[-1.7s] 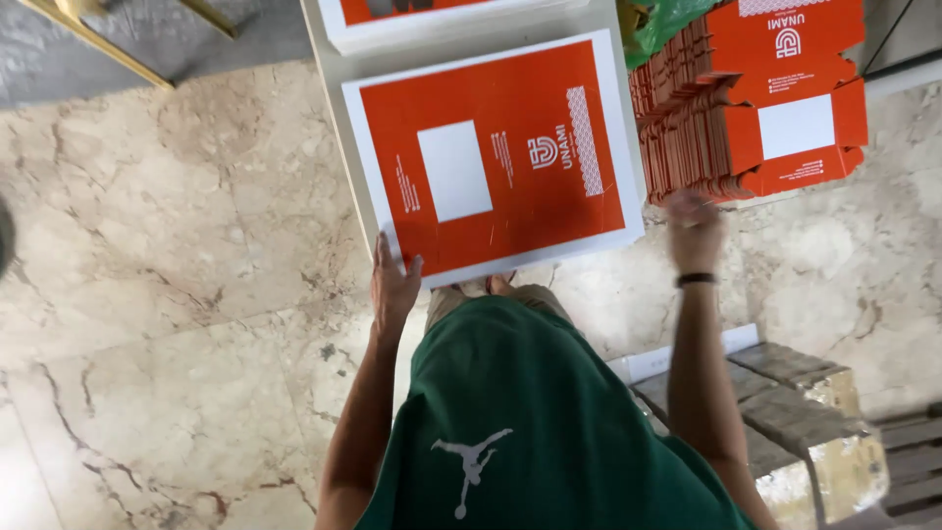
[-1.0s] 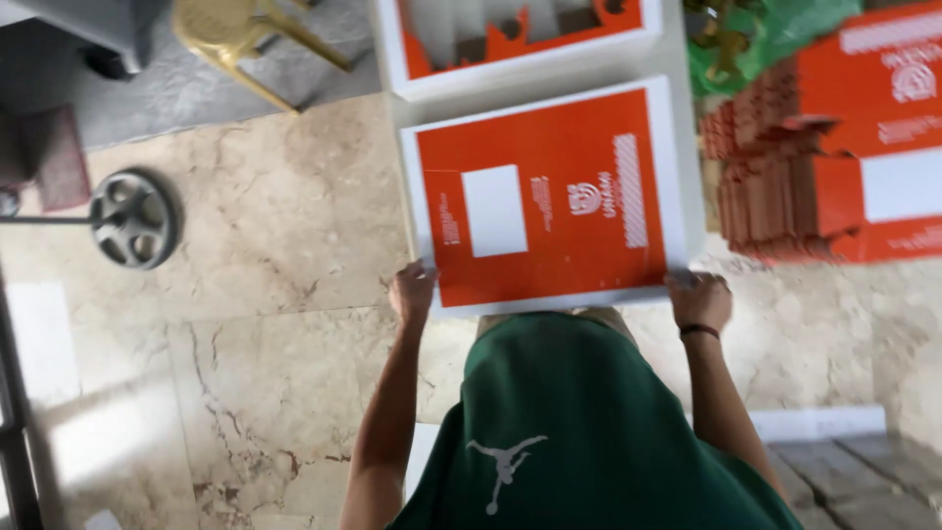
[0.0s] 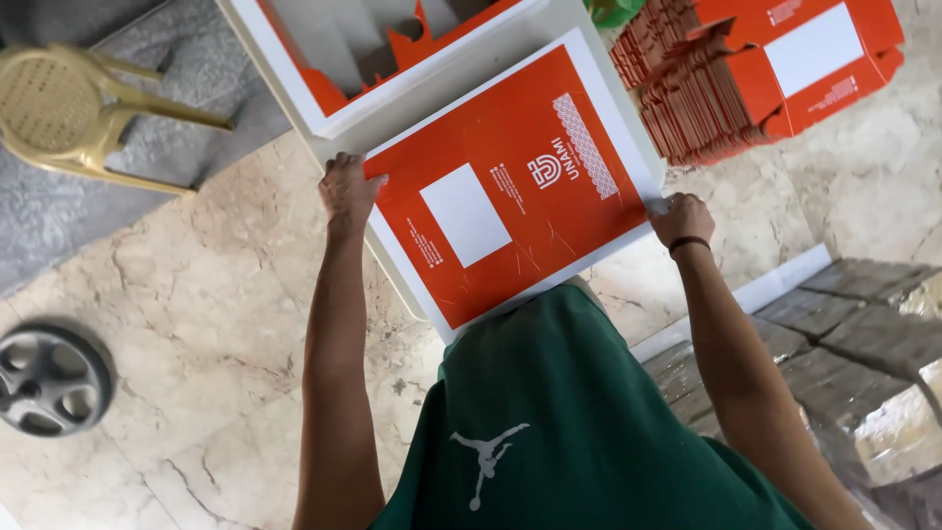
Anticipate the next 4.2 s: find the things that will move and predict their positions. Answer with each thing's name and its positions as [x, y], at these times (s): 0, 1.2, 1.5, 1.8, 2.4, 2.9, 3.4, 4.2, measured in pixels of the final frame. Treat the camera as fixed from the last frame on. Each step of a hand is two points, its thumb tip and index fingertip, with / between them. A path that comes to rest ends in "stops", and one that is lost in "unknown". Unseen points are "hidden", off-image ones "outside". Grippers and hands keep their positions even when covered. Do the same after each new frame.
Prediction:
orange printed die-cut box sheets: [508, 188] [502, 192] [497, 193] [496, 196] [504, 191] [509, 213] [527, 211] [524, 213]
left hand: [388, 178]/[364, 171] [369, 181]/[351, 176] [375, 215]/[370, 217] [425, 294]/[413, 298] [455, 304]/[454, 302] [441, 339]/[416, 338] [594, 228]/[532, 210] [609, 209]/[588, 137]
right hand: [648, 212]/[667, 209] [644, 210]/[658, 206] [643, 211]/[658, 206] [646, 210]/[661, 205] [653, 204]/[668, 200] [642, 238]/[637, 250] [659, 226]/[658, 237] [650, 157]/[648, 174]

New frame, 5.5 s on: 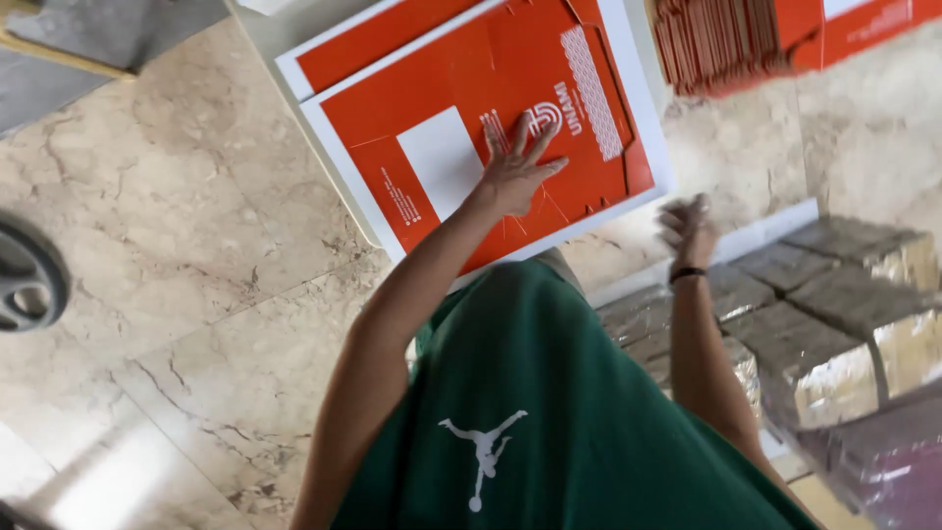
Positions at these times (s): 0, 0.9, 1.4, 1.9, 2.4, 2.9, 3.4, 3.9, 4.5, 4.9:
orange printed die-cut box sheets: [486, 140] [514, 133] [514, 131] [505, 130] [509, 129] [508, 135] [512, 135] [512, 136] [519, 142] [517, 132]
left hand: [514, 196]/[561, 159] [534, 202]/[578, 162] [551, 208]/[575, 146] [547, 207]/[574, 139] [549, 205]/[574, 137] [542, 203]/[576, 141] [510, 206]/[537, 169] [454, 252]/[484, 188] [437, 238]/[475, 170] [449, 232]/[475, 165]
right hand: [697, 192]/[671, 199] [576, 206]/[576, 228] [579, 196]/[580, 219] [560, 203]/[565, 219] [562, 199]/[562, 200] [556, 220]/[549, 204] [559, 236]/[544, 246] [469, 272]/[475, 269] [455, 278]/[461, 293] [447, 283]/[457, 271]

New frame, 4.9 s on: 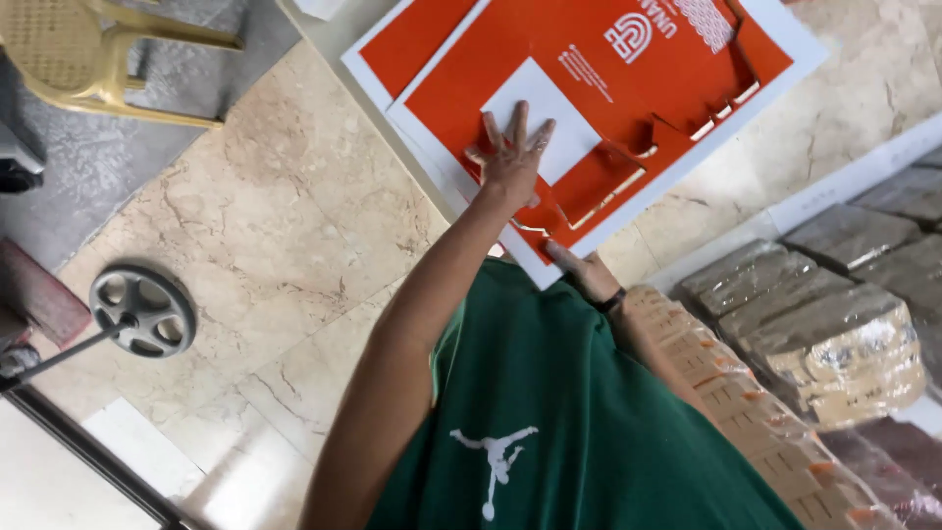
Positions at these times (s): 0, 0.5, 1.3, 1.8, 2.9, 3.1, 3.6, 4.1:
orange printed die-cut box sheets: [592, 77] [586, 106] [528, 136] [556, 133] [522, 99] [529, 101] [571, 100] [572, 95]
left hand: [528, 199]/[548, 125] [462, 125]/[440, 102] [602, 259]/[601, 261] [718, 248]/[703, 235] [665, 108]/[655, 29] [667, 119]/[665, 34] [712, 85]/[699, 39] [665, 127]/[702, 41]
right hand: [537, 245]/[543, 235] [588, 224]/[597, 231] [701, 69]/[730, 35] [669, 137]/[688, 135] [720, 88]/[704, 109] [674, 93]/[669, 132] [735, 99]/[724, 116] [707, 122]/[720, 162]

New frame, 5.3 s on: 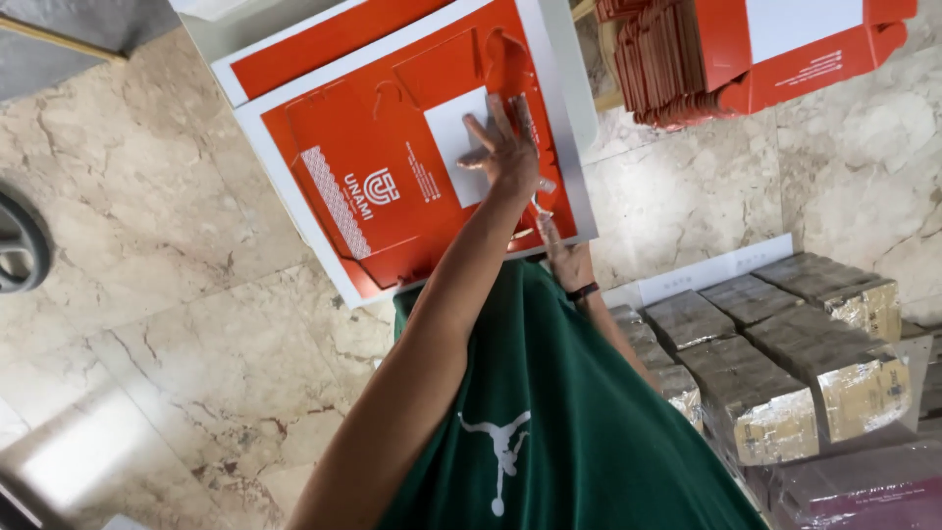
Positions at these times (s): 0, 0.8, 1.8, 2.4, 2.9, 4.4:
orange printed die-cut box sheets: [422, 162] [454, 158] [449, 151] [449, 151] [439, 156] [445, 150]
left hand: [536, 191]/[524, 96] [462, 241]/[455, 173] [450, 217]/[469, 180] [459, 214]/[467, 155] [360, 257]/[306, 240] [329, 246]/[291, 233]
right hand: [547, 217]/[544, 209] [466, 233]/[484, 235] [476, 222]/[474, 257] [470, 230]/[482, 241] [592, 186]/[624, 175] [565, 123]/[588, 98]

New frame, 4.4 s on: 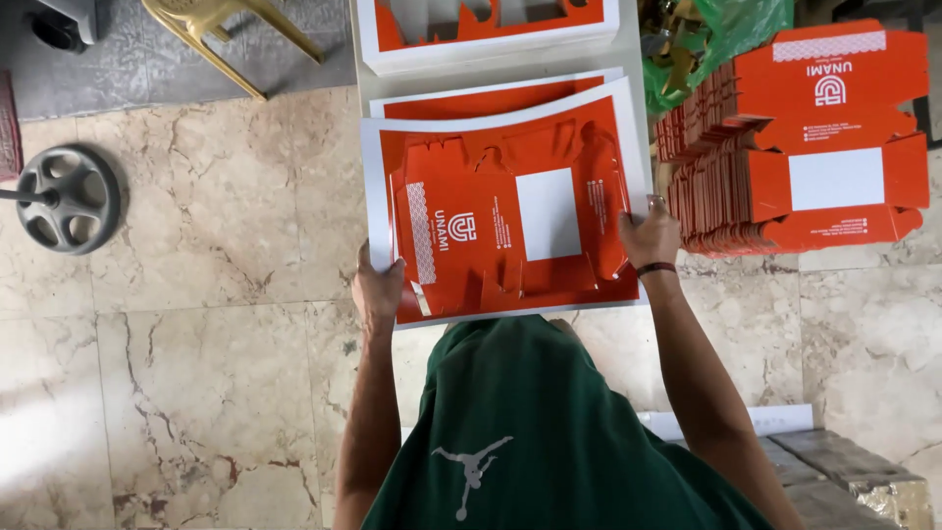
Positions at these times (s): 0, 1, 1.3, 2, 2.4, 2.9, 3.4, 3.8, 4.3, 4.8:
white-edged orange cardboard offcut frame: [506, 206] outside outside outside outside stops
left hand: [400, 259]/[371, 241] [372, 45]/[340, 27] outside [416, 77]/[418, 64] [415, 83]/[402, 28] [459, 248]/[440, 215] [462, 258]/[435, 235] [390, 224]/[395, 197] [389, 217]/[387, 202] [398, 217]/[397, 208]
right hand: [621, 217]/[642, 203] [616, 12]/[641, 1] outside [549, 42]/[548, 31] [541, 91]/[555, 57] [575, 232]/[588, 211] [595, 238]/[615, 210] [586, 230]/[608, 215] [574, 242]/[592, 236] [584, 201]/[597, 205]

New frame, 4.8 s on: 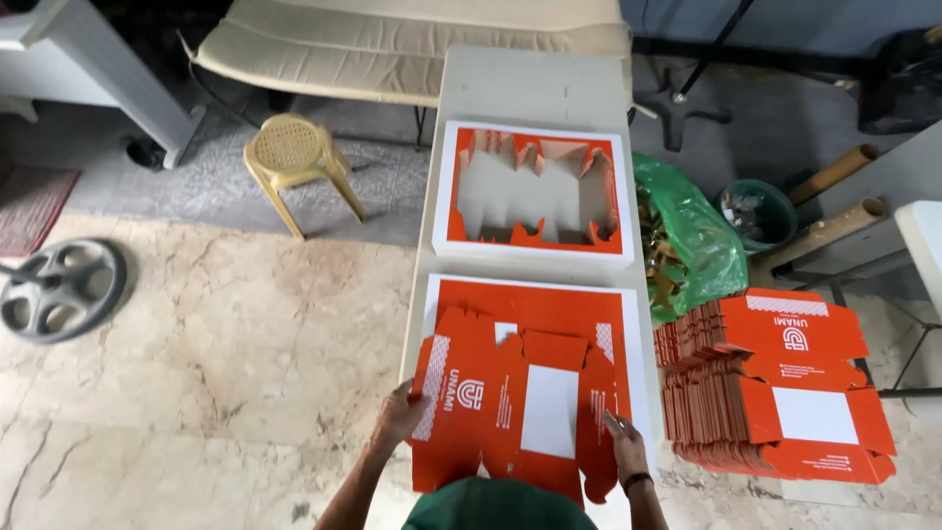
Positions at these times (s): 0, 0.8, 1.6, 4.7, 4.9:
orange printed die-cut box sheets: [515, 405] [543, 413] [662, 398] [785, 356] [785, 356]
left hand: [425, 395]/[423, 383] [465, 438]/[451, 404] [561, 358]/[563, 334] [436, 403]/[412, 378] [414, 405]/[397, 389]
right hand: [605, 414]/[613, 416] [618, 425]/[630, 432] [736, 469]/[729, 472] [676, 421]/[682, 428] [635, 459]/[639, 456]

